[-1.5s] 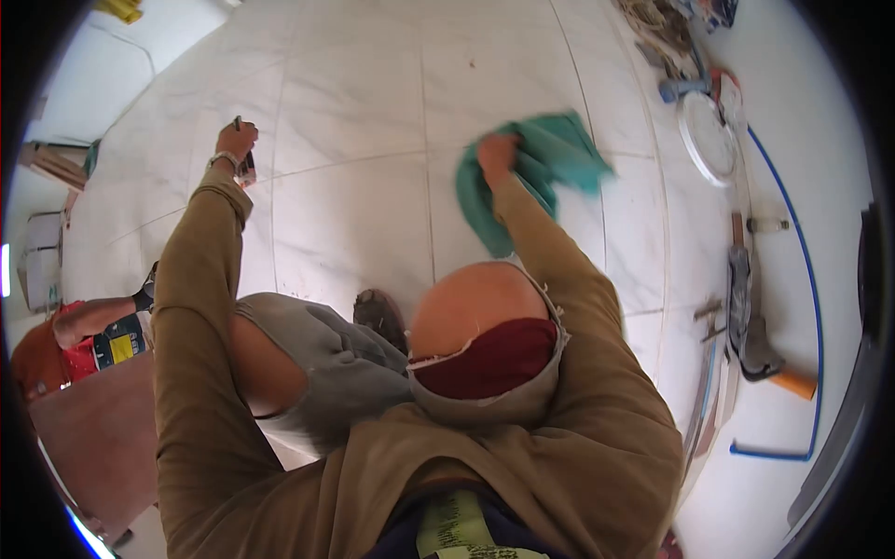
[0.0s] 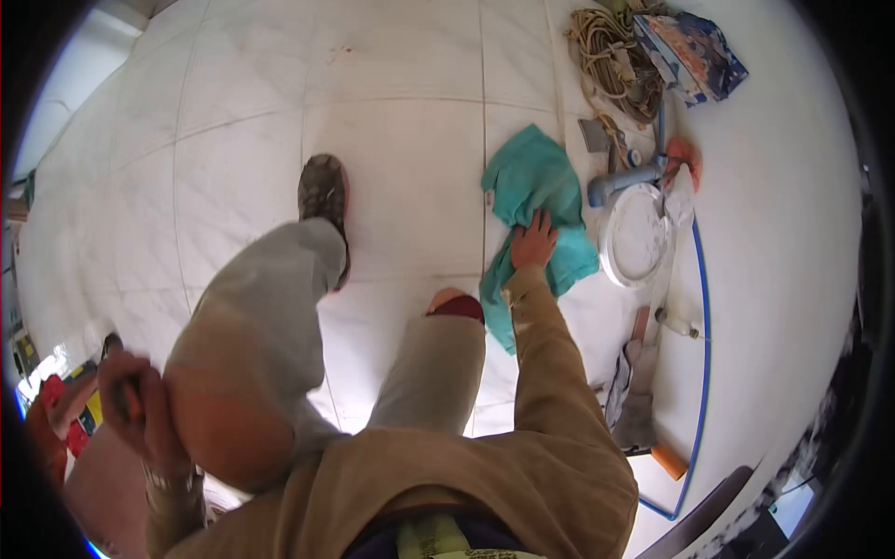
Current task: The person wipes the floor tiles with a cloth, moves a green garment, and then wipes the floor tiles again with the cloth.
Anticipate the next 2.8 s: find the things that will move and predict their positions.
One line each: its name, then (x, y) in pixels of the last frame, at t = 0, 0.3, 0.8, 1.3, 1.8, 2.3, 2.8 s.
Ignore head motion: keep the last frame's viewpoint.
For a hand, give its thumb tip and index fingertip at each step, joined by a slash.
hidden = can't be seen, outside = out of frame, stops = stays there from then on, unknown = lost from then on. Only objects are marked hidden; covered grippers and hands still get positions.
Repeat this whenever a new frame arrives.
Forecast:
green cloth: (536, 221) (528, 73) (510, 63) (407, 65) (266, 59) stops
small dark hand tool: (129, 398) (74, 277) (80, 197) (85, 273) (73, 288) (114, 225) (460, 107)
left hand: (144, 374)/(141, 368) (119, 248)/(115, 252) (120, 192)/(109, 197) (119, 255)/(104, 264) (93, 283)/(90, 286) (171, 214)/(158, 219) (450, 126)/(453, 124)
right hand: (519, 226)/(538, 210) (528, 69)/(540, 61) (514, 64)/(529, 58) (396, 68)/(417, 58) (319, 126)/(324, 138) (546, 143)/(570, 129) (547, 305)/(550, 300)

